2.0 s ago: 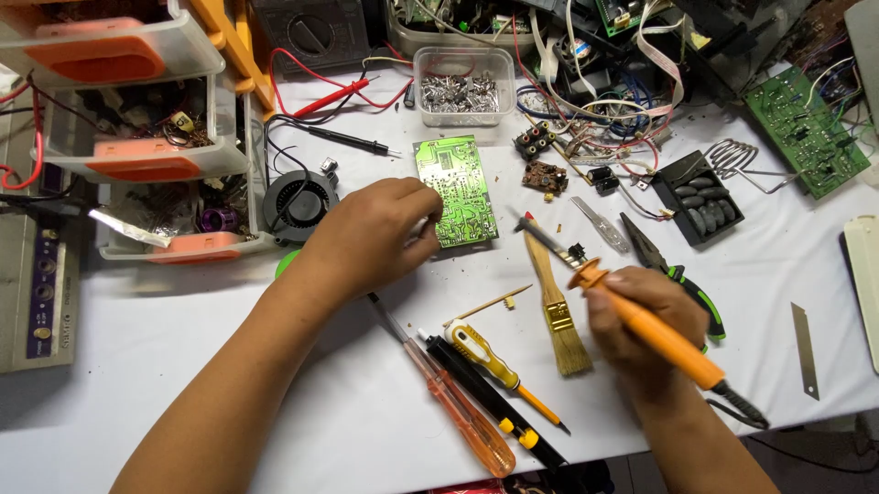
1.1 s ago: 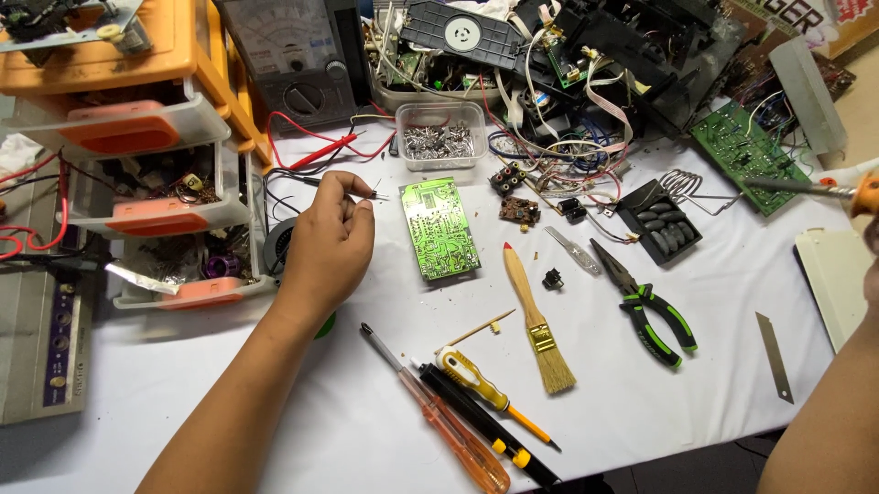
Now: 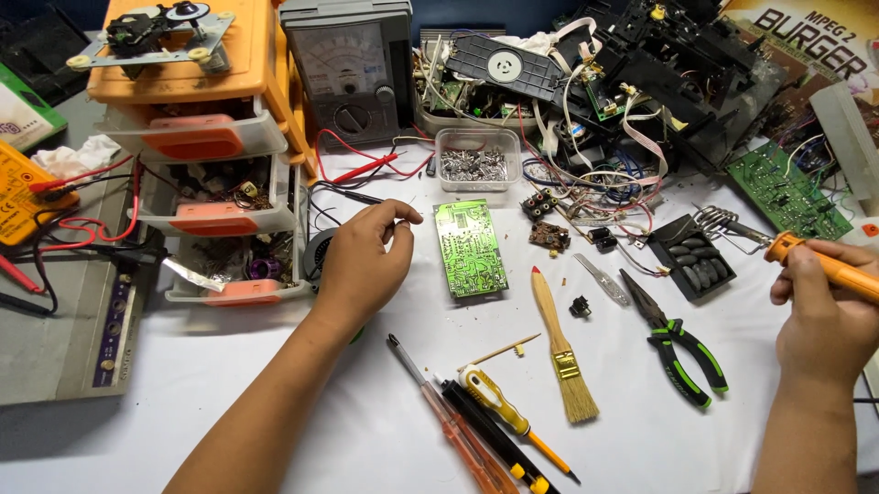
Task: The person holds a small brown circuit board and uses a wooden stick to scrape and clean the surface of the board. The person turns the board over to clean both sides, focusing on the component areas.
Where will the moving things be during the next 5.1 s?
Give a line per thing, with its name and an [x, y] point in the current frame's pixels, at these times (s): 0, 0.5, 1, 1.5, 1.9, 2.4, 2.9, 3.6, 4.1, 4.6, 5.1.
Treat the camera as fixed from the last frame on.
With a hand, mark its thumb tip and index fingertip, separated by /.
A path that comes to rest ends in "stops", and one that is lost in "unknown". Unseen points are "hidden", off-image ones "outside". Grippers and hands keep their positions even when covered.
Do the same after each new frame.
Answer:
brown circuit board with green underside: [470, 248] [470, 248] [469, 248] [494, 230] [503, 239] [498, 242] [498, 241] [493, 255] [484, 266] [486, 264] [513, 229]
left hand: [401, 229]/[418, 224] [417, 239]/[405, 208] [434, 262]/[430, 259] [457, 261]/[459, 225] [472, 293]/[470, 225] [471, 299]/[468, 230] [472, 297]/[469, 227] [479, 291]/[462, 244] [476, 284]/[444, 263] [477, 287]/[449, 260] [422, 224]/[390, 169]
right hand: [801, 251]/[814, 245] [657, 277]/[657, 273] [498, 242]/[495, 213] [529, 240]/[530, 208] [539, 252]/[538, 222] [533, 254]/[531, 226] [533, 254]/[533, 226] [525, 256]/[528, 222] [519, 258]/[520, 231] [519, 259]/[520, 227] [537, 247]/[563, 196]

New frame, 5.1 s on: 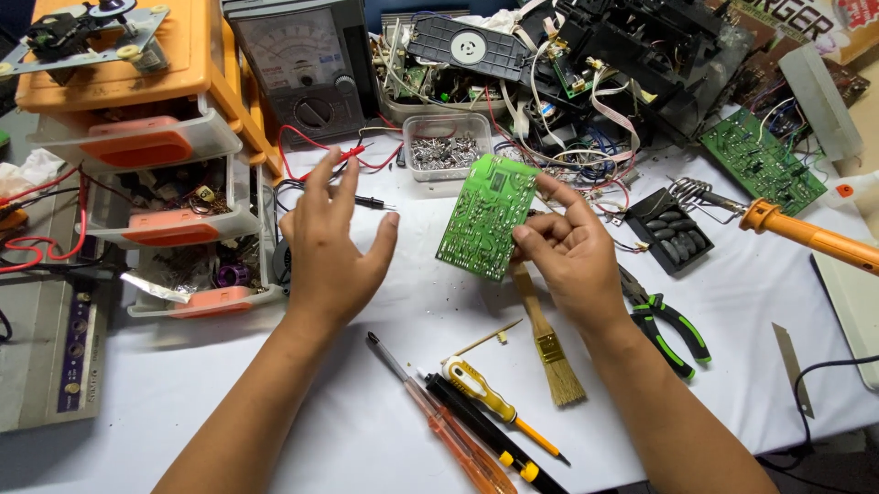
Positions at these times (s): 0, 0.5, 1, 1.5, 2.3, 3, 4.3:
brown circuit board with green underside: [488, 217] [473, 237] [450, 248] [433, 211] [422, 200] [418, 202] [415, 199]
left hand: [393, 218]/[356, 164] [418, 255]/[437, 223] [407, 260]/[410, 190] [410, 250]/[400, 175] [404, 238]/[393, 173] [402, 238]/[392, 178] [401, 237]/[387, 177]
right hand: [514, 233]/[537, 179] [501, 247]/[501, 243] [480, 262]/[472, 276] [590, 198]/[581, 190] [549, 224]/[538, 208] [572, 225]/[564, 216] [553, 248]/[548, 223]

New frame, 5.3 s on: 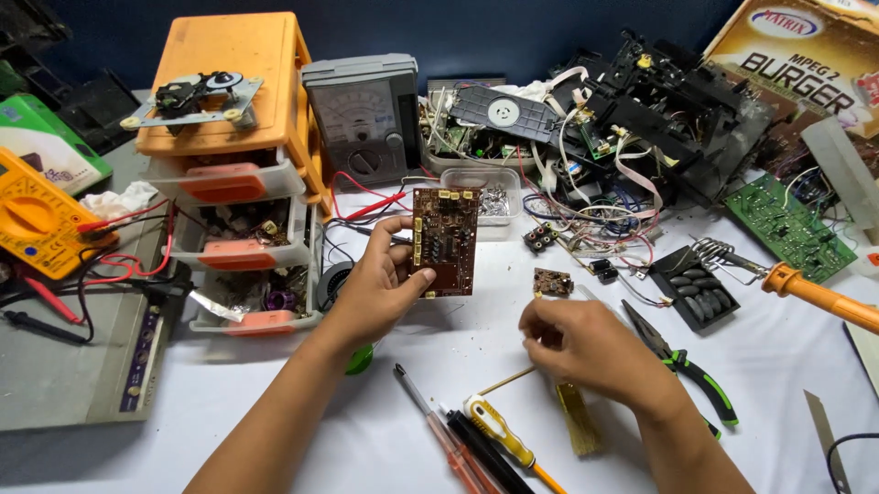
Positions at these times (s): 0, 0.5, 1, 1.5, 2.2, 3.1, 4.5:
brown circuit board with green underside: [444, 243] [444, 243] [453, 251] [453, 251] [454, 248] [458, 246] [488, 270]
small yellow connector: hidden hidden [503, 323] [503, 324] [504, 321] [506, 319] [535, 280]
left hand: [431, 275]/[421, 222] [432, 273]/[420, 225] [445, 283]/[434, 213] [445, 284]/[434, 215] [433, 291]/[433, 212] [428, 290]/[433, 212] [468, 319]/[466, 248]
right hand: [531, 345]/[522, 337] [523, 311]/[517, 299] [501, 328]/[489, 285] [500, 327]/[489, 283] [502, 325]/[491, 276] [504, 325]/[493, 274] [536, 289]/[535, 266]

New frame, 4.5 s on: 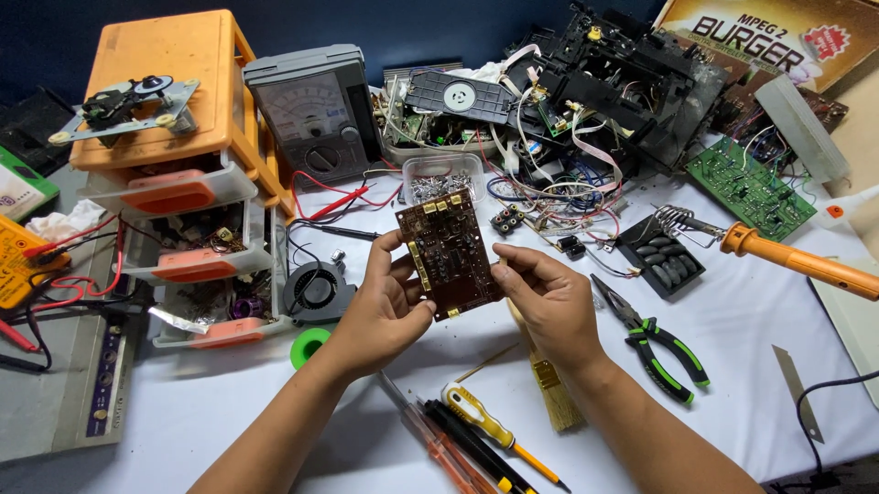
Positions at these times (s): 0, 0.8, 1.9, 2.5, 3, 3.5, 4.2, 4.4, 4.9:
brown circuit board with green underside: [449, 255] [435, 266] [475, 275] [477, 281] [479, 284] [482, 287] [467, 276] [445, 259] [367, 205]
small yellow connector: [501, 261] [507, 257] [480, 278] [469, 295] [474, 296] [469, 299] [478, 292] [477, 293] hidden
left hand: [434, 306]/[425, 235] [389, 257]/[406, 228] [439, 299]/[445, 256] [451, 311]/[447, 257] [453, 312]/[453, 265] [457, 313]/[454, 267] [437, 297]/[437, 260] [416, 282]/[418, 245] [340, 233]/[328, 197]
right hand: [500, 269]/[498, 247] [504, 269]/[504, 241] [482, 294]/[480, 275] [471, 305]/[470, 290] [473, 308]/[477, 294] [478, 309]/[472, 290] [483, 302]/[481, 282] [485, 306]/[481, 285] [481, 311]/[468, 304]

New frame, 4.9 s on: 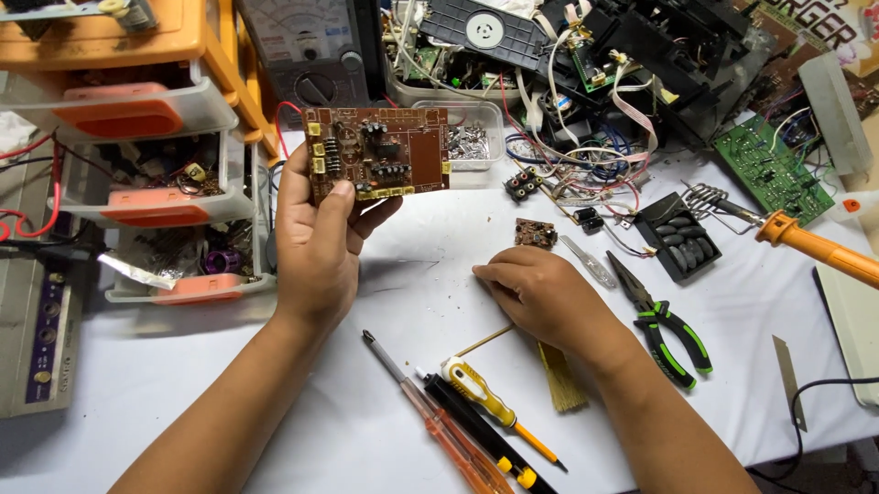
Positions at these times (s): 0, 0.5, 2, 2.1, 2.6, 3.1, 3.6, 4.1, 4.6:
brown circuit board with green underside: [378, 152] [380, 153] [484, 255] [484, 255] [485, 257] [463, 246] [462, 254] [466, 246] [466, 246]
small yellow connector: hidden hidden [476, 286] [476, 286] [477, 287] [500, 256] [487, 261] [477, 275] [474, 273]
left hand: [343, 185]/[330, 139] [348, 183]/[335, 138] [464, 284]/[458, 233] [464, 285]/[458, 234] [460, 281]/[457, 237] [433, 251]/[429, 204] [441, 256]/[420, 204] [475, 282]/[484, 263] [466, 276]/[473, 271]
right hand: [490, 284]/[477, 275] [489, 286]/[476, 281] [485, 298]/[481, 277] [485, 300]/[480, 279] [485, 296]/[483, 278] [504, 263]/[505, 247] [493, 267]/[490, 251] [481, 278]/[482, 268] [479, 282]/[472, 274]

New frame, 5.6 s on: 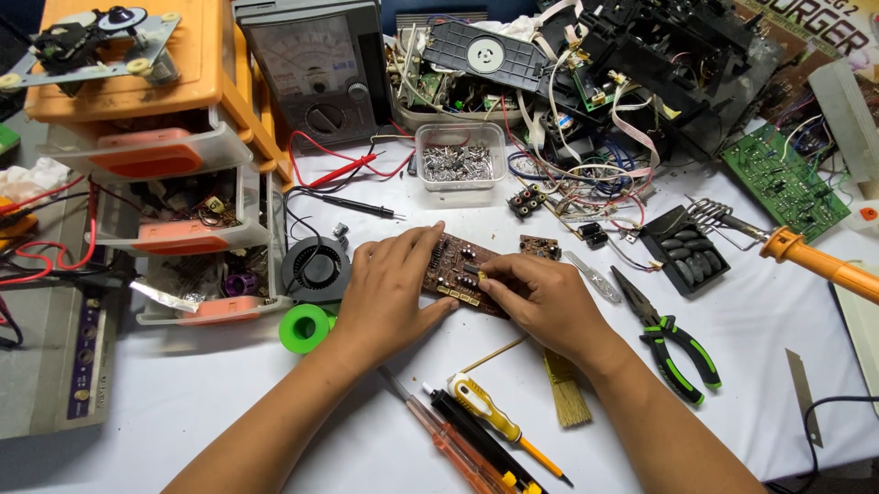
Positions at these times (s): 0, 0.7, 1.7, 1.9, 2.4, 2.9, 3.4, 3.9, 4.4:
brown circuit board with green underside: [467, 273] [464, 270] [484, 285] stops
small yellow connector: [482, 277] [488, 274] [473, 293] [473, 294] [486, 294] [486, 287] [477, 295] [476, 298] [476, 304]
left hand: [448, 303]/[440, 226] [448, 302]/[441, 224] [463, 327]/[456, 237] [462, 329]/[456, 244] [464, 323]/[453, 249] [463, 319]/[453, 243] [464, 325]/[459, 249] stops
right hand: [489, 280]/[479, 266] [492, 279]/[485, 265] [477, 298]/[473, 289] [479, 301]/[475, 290] [490, 308]/[493, 295] [497, 299]/[491, 278] [490, 303]/[478, 294] stops

